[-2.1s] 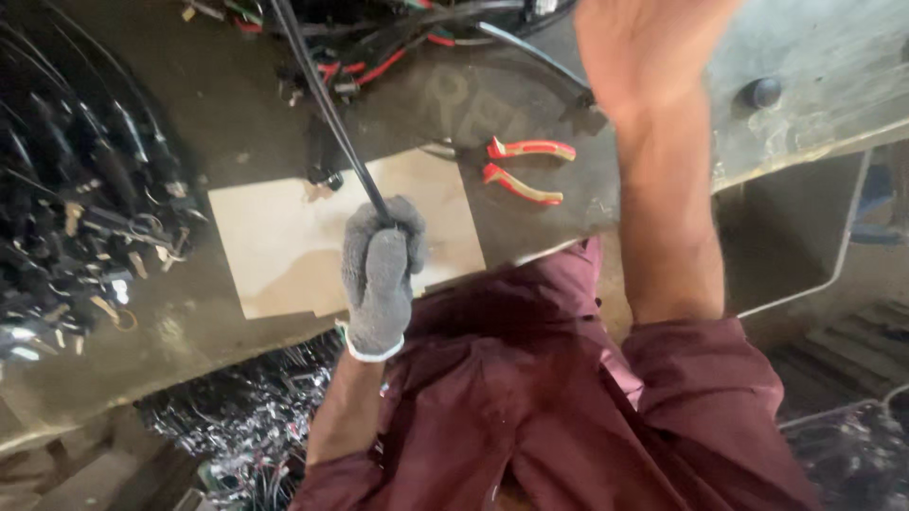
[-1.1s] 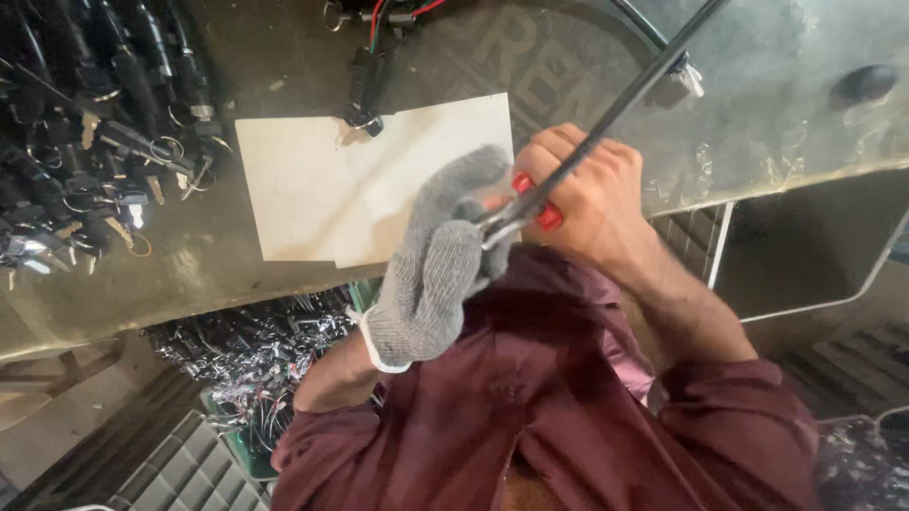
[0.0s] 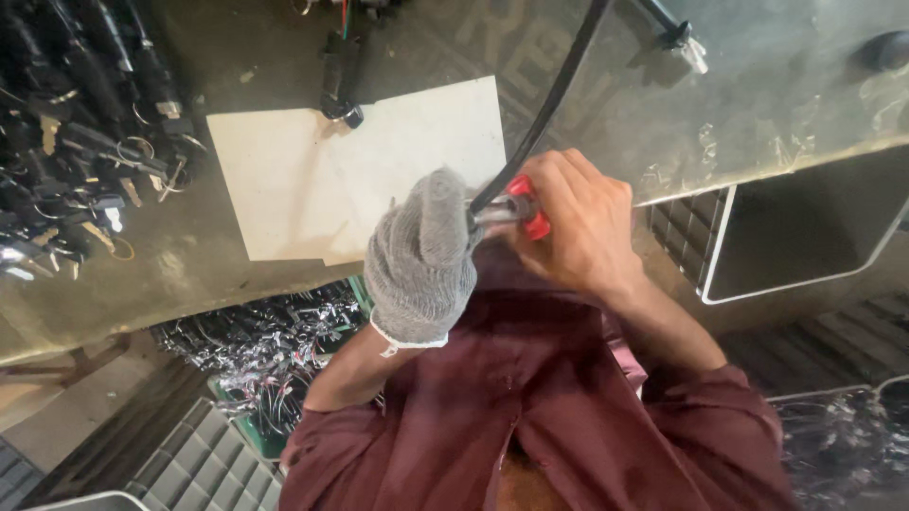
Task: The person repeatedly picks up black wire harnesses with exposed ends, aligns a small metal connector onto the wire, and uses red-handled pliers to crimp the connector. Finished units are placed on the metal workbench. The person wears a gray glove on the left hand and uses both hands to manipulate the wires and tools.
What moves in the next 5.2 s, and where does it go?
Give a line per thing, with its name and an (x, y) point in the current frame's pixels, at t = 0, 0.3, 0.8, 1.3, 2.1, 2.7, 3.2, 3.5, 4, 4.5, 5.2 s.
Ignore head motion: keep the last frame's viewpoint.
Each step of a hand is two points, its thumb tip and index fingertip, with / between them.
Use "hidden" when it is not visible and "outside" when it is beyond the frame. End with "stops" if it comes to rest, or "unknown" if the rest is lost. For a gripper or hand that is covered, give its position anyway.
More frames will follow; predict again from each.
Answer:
red-handled needle-nose pliers: (525, 209) (527, 205) (524, 130) (531, 121) stops
black wire harness with key switch: (547, 114) (577, 137) (225, 229) hidden hidden hidden hidden hidden hidden hidden hidden
black wire harness with key switch: (344, 35) (344, 35) (344, 35) (425, 175) (414, 243) (625, 354) (476, 220) (400, 227) (343, 183) (352, 143) (383, 178)
left hand: (479, 217)/(444, 170) (509, 277)/(489, 185) (278, 209)/(202, 156) (407, 199)/(370, 110) (418, 207)/(395, 176) (568, 339)/(578, 325) (442, 215)/(455, 183) (484, 221)/(462, 196) (498, 226)/(472, 143) (485, 208)/(449, 142) (476, 243)/(482, 239)
right hand: (509, 216)/(533, 188) (505, 197)/(518, 173) (494, 154)/(524, 72) (501, 112)/(482, 105) (439, 269)/(425, 219) outside/(798, 352) (482, 200)/(456, 152) (494, 219)/(495, 156) (500, 223)/(494, 175) (491, 206)/(472, 194) (489, 251)/(465, 225)

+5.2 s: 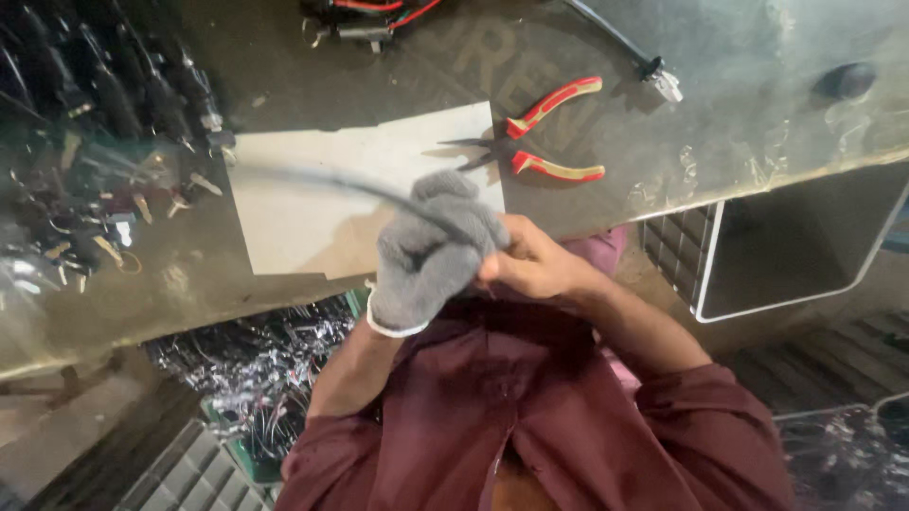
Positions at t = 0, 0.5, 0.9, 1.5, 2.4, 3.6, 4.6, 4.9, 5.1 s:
red-handled needle-nose pliers: (525, 145) (523, 147) (552, 201) (513, 198) (513, 228) (517, 121) stops
black wire harness with key switch: (384, 196) (368, 107) (513, 125) (478, 138) (517, 139) hidden hidden hidden hidden
black wire harness with key switch: (599, 23) (599, 23) (599, 23) (599, 23) (599, 23) hidden (411, 254) (471, 213) (578, 298)
left hand: (471, 258)/(477, 255) (417, 213)/(433, 191) (465, 243)/(488, 201) (493, 262)/(450, 182) (489, 288)/(464, 199) (395, 171)/(327, 97) (407, 216)/(384, 182) (458, 236)/(472, 216) (552, 318)/(563, 289)
right hand: (485, 267)/(461, 243) (495, 196)/(530, 115) (497, 212)/(516, 176) (496, 203)/(502, 179) (480, 224)/(505, 203) (531, 34)/(527, 30) (445, 268)/(450, 239) (514, 266)/(512, 234) (807, 191)/(668, 301)

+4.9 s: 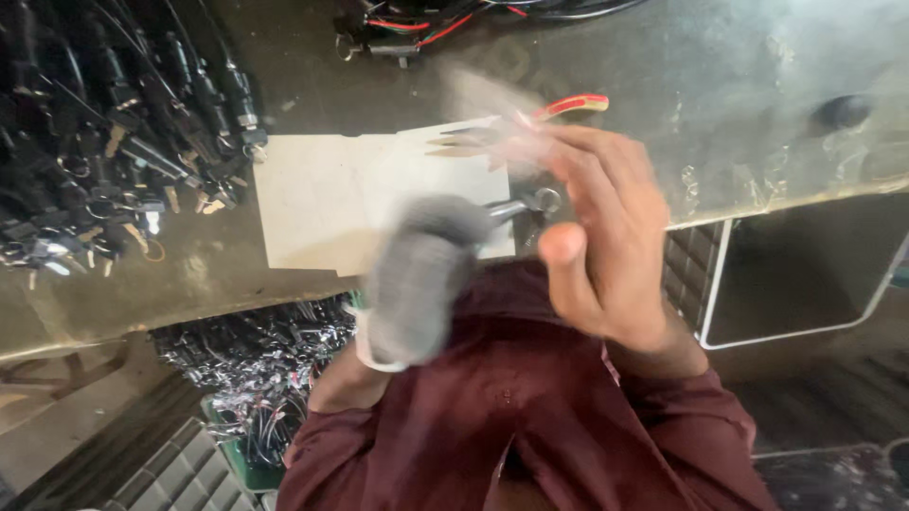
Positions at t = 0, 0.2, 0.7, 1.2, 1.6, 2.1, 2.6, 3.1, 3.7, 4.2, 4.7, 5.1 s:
red-handled needle-nose pliers: (547, 112) (547, 112) (547, 112) (547, 112) (547, 112) (547, 112) (547, 112) (547, 112) (532, 154) (530, 208) (516, 208) (514, 219)
black wire harness with key switch: (480, 217) (579, 303) (458, 145) (341, 230) (319, 233) (346, 213) (378, 164) (417, 176) (500, 138) (565, 148) (516, 153) (506, 152)
left hand: (467, 241)/(481, 223) (554, 326)/(566, 299) (451, 208)/(477, 198) (470, 238)/(457, 216) (497, 246)/(470, 214) (484, 237)/(472, 194) (499, 263)/(506, 208) (491, 251)/(494, 241) (461, 224)/(472, 201) (461, 247)/(453, 188) (488, 267)/(446, 173) (490, 260)/(443, 188)
right hand: (518, 267)/(518, 239) (783, 193)/(660, 297) (509, 167)/(467, 124) (499, 237)/(477, 186) (506, 238)/(494, 195) (498, 238)/(493, 199) (498, 245)/(471, 230) (491, 260)/(461, 215) (521, 181)/(558, 123) (514, 210)/(522, 188) (497, 217)/(512, 188) (497, 225)/(518, 200)

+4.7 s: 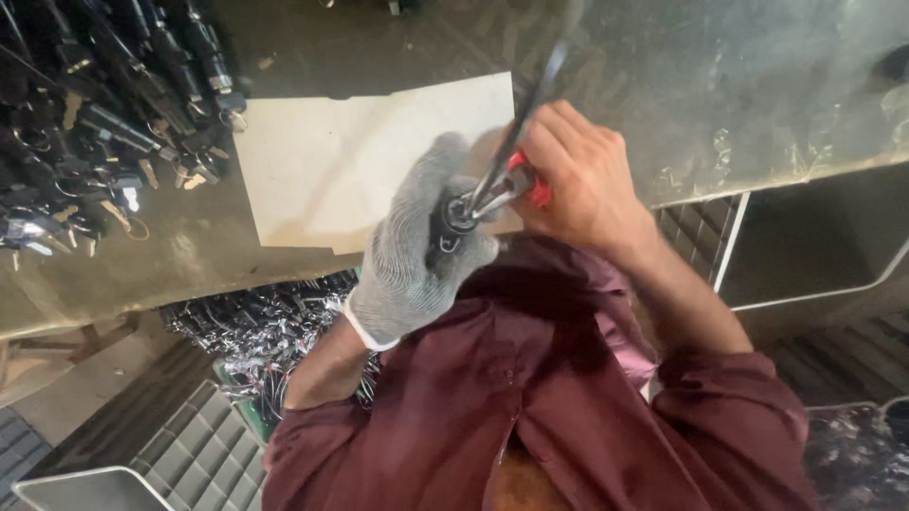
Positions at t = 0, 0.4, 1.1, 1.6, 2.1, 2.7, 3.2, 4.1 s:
red-handled needle-nose pliers: (525, 179) (525, 191) (532, 210) (522, 166) (559, 82) stops
black wire harness with key switch: (525, 114) (513, 112) (555, 124) (547, 94) hidden hidden hidden hidden
black wire harness with key switch: hidden hidden hidden hidden hidden (499, 168) (422, 194) (441, 110)
left hand: (494, 242)/(448, 138) (496, 232)/(444, 156) (509, 274)/(494, 170) (449, 200)/(420, 126) (389, 127)/(322, 43) (493, 202)/(495, 173) (306, 227)/(395, 160) (449, 197)/(474, 178)
right hand: (504, 184)/(521, 153) (504, 193)/(527, 166) (507, 195)/(528, 180) (511, 162)/(530, 131) outside (508, 191)/(480, 202) (441, 219)/(473, 200) (526, 179)/(495, 127)

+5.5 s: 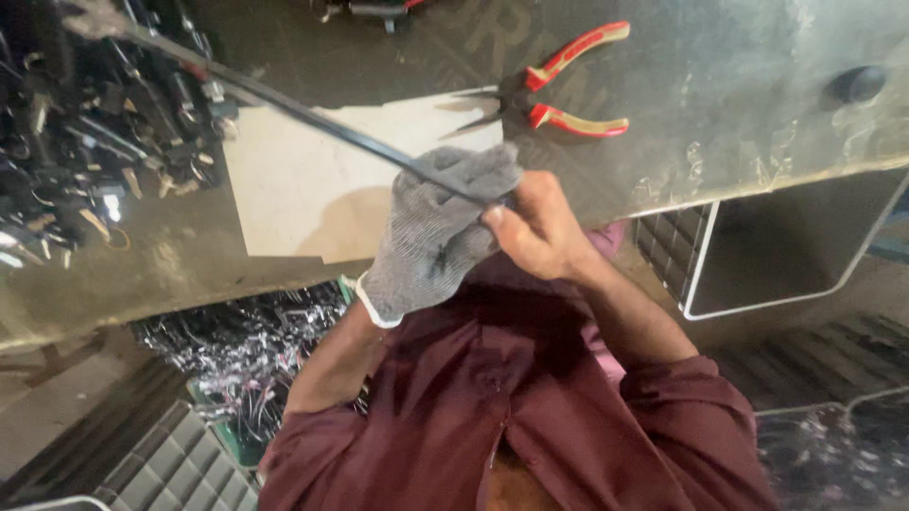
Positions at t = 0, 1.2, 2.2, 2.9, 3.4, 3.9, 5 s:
red-handled needle-nose pliers: (545, 97) (633, 138) (520, 203) (512, 199) (502, 181) (536, 105) (536, 105)
black wire harness with key switch: (334, 129) (538, 103) (524, 114) (547, 118) (525, 93) hidden hidden
left hand: (505, 246)/(511, 190) (460, 219)/(482, 182) (478, 236)/(445, 173) (483, 255)/(475, 171) (442, 208)/(413, 145) (346, 115)/(265, 25) (335, 239)/(396, 220)
right hand: (497, 218)/(470, 199) (538, 171)/(548, 129) (497, 199)/(524, 182) (484, 203)/(505, 176) (486, 175)/(503, 146) unknown

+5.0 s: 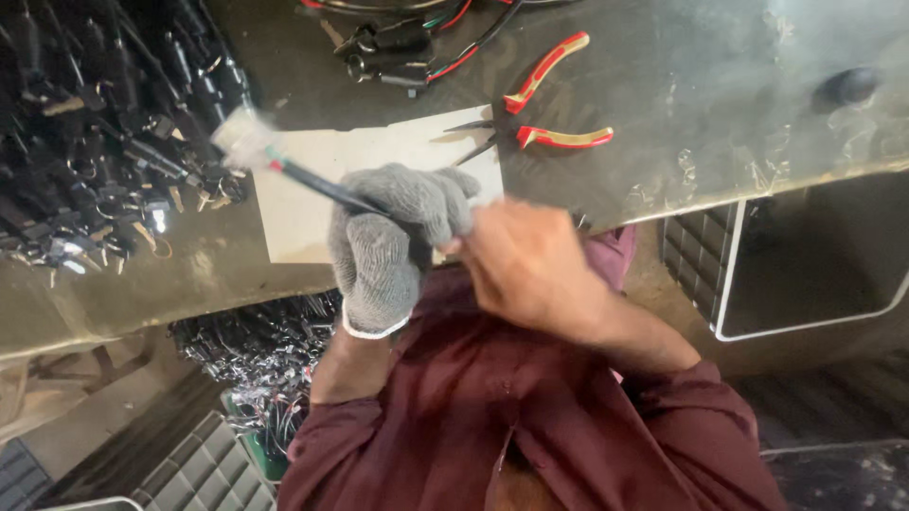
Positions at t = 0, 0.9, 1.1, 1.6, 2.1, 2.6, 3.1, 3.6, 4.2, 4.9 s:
red-handled needle-nose pliers: (528, 119) (528, 119) (528, 119) (528, 119) (528, 119) (528, 119) (528, 119) (594, 130) (521, 197) (516, 206)
black wire harness with key switch: (398, 221) (437, 131) (334, 193) (325, 178) (363, 144) (381, 252) (433, 100) (527, 106) (557, 137) (497, 140)
left hand: (334, 238)/(392, 224) (440, 201)/(463, 181) (462, 203)/(444, 171) (498, 235)/(467, 188) (500, 230)/(477, 169) (498, 311)/(514, 275) (464, 183)/(472, 146) (468, 219)/(478, 190) (480, 270)/(471, 182) (490, 242)/(439, 175)
right hand: (457, 253)/(479, 238) (493, 197)/(462, 153) (486, 235)/(488, 179) (521, 222)/(491, 184) (507, 221)/(501, 220) (513, 286)/(468, 255) (482, 229)/(504, 154) (557, 154)/(569, 127) (486, 199)/(523, 177) (499, 225)/(513, 190)

